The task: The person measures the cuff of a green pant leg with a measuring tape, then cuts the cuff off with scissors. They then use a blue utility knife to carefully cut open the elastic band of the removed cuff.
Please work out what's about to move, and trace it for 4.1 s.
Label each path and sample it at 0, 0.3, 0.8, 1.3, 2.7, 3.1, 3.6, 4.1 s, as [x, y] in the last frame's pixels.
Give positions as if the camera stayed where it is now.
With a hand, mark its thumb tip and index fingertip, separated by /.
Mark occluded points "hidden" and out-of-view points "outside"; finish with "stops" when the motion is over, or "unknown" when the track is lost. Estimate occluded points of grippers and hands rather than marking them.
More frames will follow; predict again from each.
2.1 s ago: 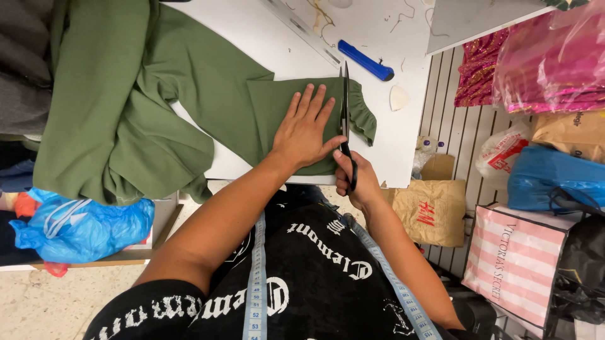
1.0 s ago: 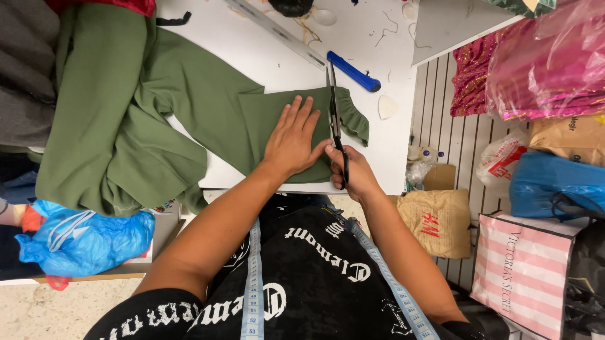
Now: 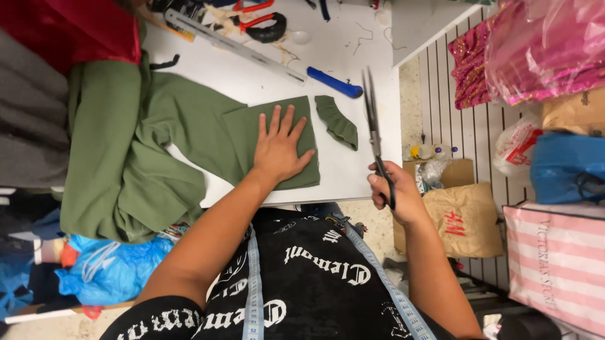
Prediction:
black tailor scissors: [376, 146] [396, 172] [396, 180] [360, 152] [333, 24] stops
green elastic pant cuff: [337, 123] [337, 123] [347, 131] [335, 134] [352, 132] [344, 143] [348, 134] [322, 141]
left hand: [313, 153]/[304, 119] [333, 150]/[317, 104] [336, 143]/[346, 121] [330, 107]/[327, 102] [356, 167]/[342, 135] [322, 147]/[333, 135] [324, 147]/[322, 140] [337, 162]/[318, 123]
right hand: [370, 176]/[371, 169] [386, 191]/[385, 189] [385, 203]/[390, 200] [355, 185]/[371, 175] [346, 130]/[360, 110] [357, 129]/[355, 113] [347, 109]/[348, 100] [348, 84]/[352, 65]

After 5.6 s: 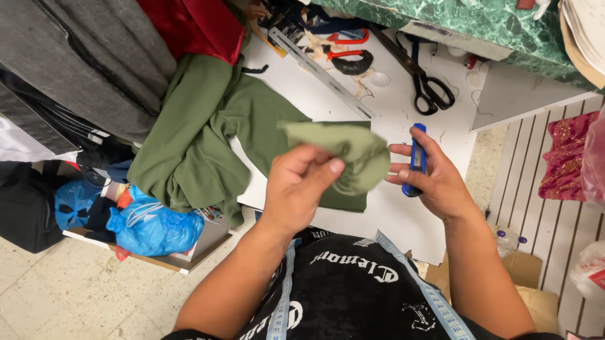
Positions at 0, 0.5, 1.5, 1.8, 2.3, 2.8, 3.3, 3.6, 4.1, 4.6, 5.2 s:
green elastic pant cuff: [347, 156] [351, 139] [384, 161] [383, 161] [387, 142] [374, 162] [380, 173] [387, 169] [382, 161] [386, 150] [387, 155]
blue utility knife: [416, 161] [501, 175] [465, 215] [468, 208] [496, 242] [511, 198] [533, 221] [476, 230] [458, 230] [525, 278] [525, 271]
left hand: [335, 168]/[338, 150] [346, 161]/[337, 140] [383, 183]/[358, 185] [385, 196]/[389, 173] [401, 204]/[402, 161] [379, 183]/[385, 180] [378, 182]/[379, 184] [382, 183]/[377, 157] [382, 191]/[389, 191] [397, 193]/[394, 159] [415, 207]/[419, 175]
right hand: [399, 175]/[414, 129] [552, 265]/[441, 156] [386, 165]/[415, 165] [391, 167]/[420, 156] [445, 202]/[456, 184] [440, 186]/[419, 186] [447, 191]/[441, 191] [392, 179]/[426, 177] [389, 179]/[428, 174] [479, 257]/[436, 237] [446, 226]/[451, 210]

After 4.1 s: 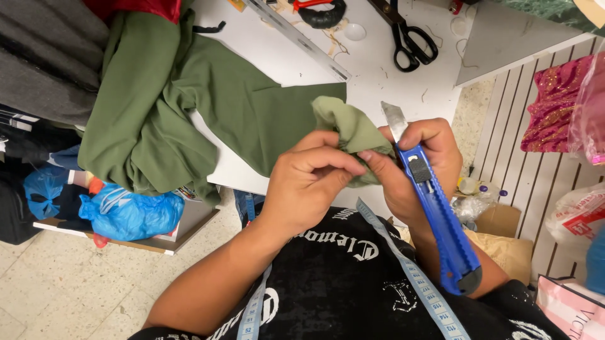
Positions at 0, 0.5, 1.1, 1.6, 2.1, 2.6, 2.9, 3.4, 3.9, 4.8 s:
green elastic pant cuff: [353, 134] [351, 123] [350, 131] [372, 135] [376, 120] [376, 142] [367, 122] [370, 127] [377, 137] [374, 134]
blue utility knife: [435, 208] [504, 279] [504, 264] [491, 234] [458, 247] [504, 237] [474, 289] [479, 275] [498, 283] [493, 290]
left hand: [354, 167]/[362, 168] [366, 174]/[360, 135] [382, 193]/[386, 156] [368, 176]/[362, 154] [352, 153]/[352, 155] [358, 158]/[349, 165] [366, 154]/[345, 170] [375, 183]/[362, 187] [381, 194]/[369, 200] [372, 201]/[366, 203]
right hand: [362, 154]/[404, 146] [453, 252]/[407, 226] [419, 211]/[425, 192] [378, 171]/[412, 164] [372, 162]/[411, 173] [427, 175]/[431, 140] [410, 240]/[378, 226] [413, 217]/[431, 203] [424, 227]/[441, 216] [417, 221]/[428, 227]

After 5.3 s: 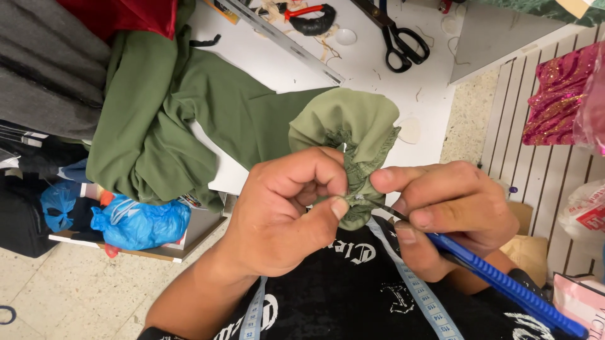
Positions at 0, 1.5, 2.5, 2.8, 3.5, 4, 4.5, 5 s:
green elastic pant cuff: [352, 142] [339, 124] [340, 125] [335, 128] [328, 127] [328, 114] [337, 130] [335, 132]
blue utility knife: [492, 276] [450, 195] [412, 212] [392, 218] [406, 208] [445, 264] [449, 270] [446, 263]
left hand: [341, 203]/[333, 205] [348, 158]/[341, 154] [321, 143]/[326, 163] [323, 160]/[313, 164] [314, 150]/[319, 159] [321, 155]/[312, 167] [340, 178]/[326, 192] [340, 183]/[331, 196]
right hand: [407, 229]/[420, 215] [357, 138]/[395, 130] [351, 143]/[390, 140] [338, 149]/[378, 152] [347, 137]/[389, 138] [374, 208]/[354, 196] [387, 213]/[404, 203] [384, 204]/[399, 200]

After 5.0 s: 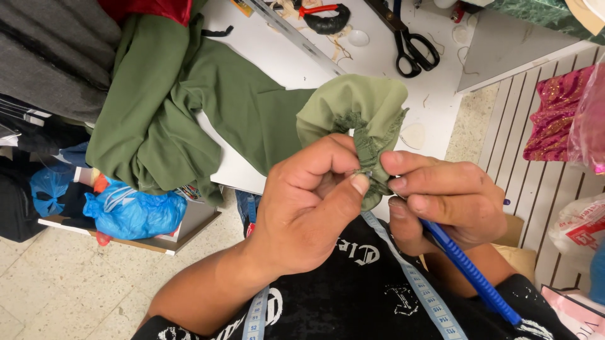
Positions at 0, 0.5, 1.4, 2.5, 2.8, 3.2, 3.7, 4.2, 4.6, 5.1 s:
green elastic pant cuff: [359, 127] [354, 133] [368, 124] [370, 126] [376, 137] [375, 136] [372, 144] [375, 132] stops
blue utility knife: [463, 264] [483, 256] [454, 215] [463, 275] [504, 268] [505, 268] [530, 254] [471, 221] [470, 212] [492, 283]
left hand: [363, 178]/[352, 191] [347, 181]/[338, 190] [345, 146]/[343, 166] [360, 168]/[363, 191] [371, 185]/[350, 208] [372, 190]/[351, 211] [361, 193]/[344, 220] [367, 166]/[342, 175] [337, 162]/[341, 183] [351, 157]/[344, 181]
right hand: [401, 203]/[418, 199] [437, 224]/[453, 209] [362, 144]/[387, 149] [399, 208]/[425, 197] [420, 217]/[440, 206] [411, 211]/[431, 208] [438, 223]/[447, 213] [371, 159]/[400, 153] [368, 154]/[395, 145] [412, 231]/[393, 211]

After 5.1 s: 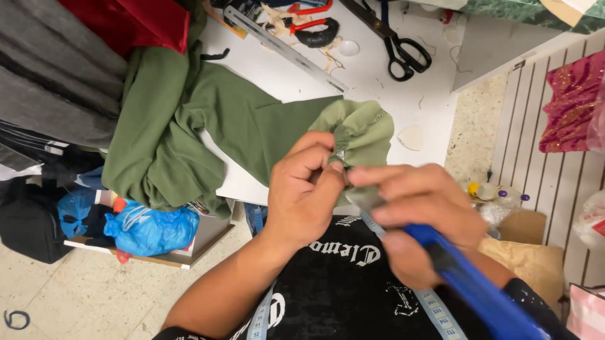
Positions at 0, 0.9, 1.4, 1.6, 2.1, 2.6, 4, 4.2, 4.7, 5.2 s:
green elastic pant cuff: [354, 142] [353, 147] [353, 150] [328, 140] [323, 141] [328, 142] [329, 160] [311, 138] [304, 145] [307, 146]
blue utility knife: [468, 279] [451, 265] [498, 249] [449, 227] [432, 224] [439, 273] [475, 237] [457, 199] [439, 195] [436, 197]
left hand: [336, 164]/[332, 188] [348, 187]/[345, 212] [341, 189]/[342, 212] [342, 177]/[330, 196] [317, 168]/[310, 189] [323, 169]/[313, 187] [318, 195]/[315, 208] [328, 182]/[320, 197] [346, 167]/[327, 188] [325, 163]/[320, 181]
right hand: [389, 232]/[374, 214] [386, 208]/[402, 202] [487, 213]/[461, 188] [356, 177]/[386, 160] [350, 159]/[380, 156] [364, 211]/[352, 191] [423, 200]/[407, 188] [355, 164]/[374, 148] [340, 155]/[373, 141] [347, 148]/[382, 136]

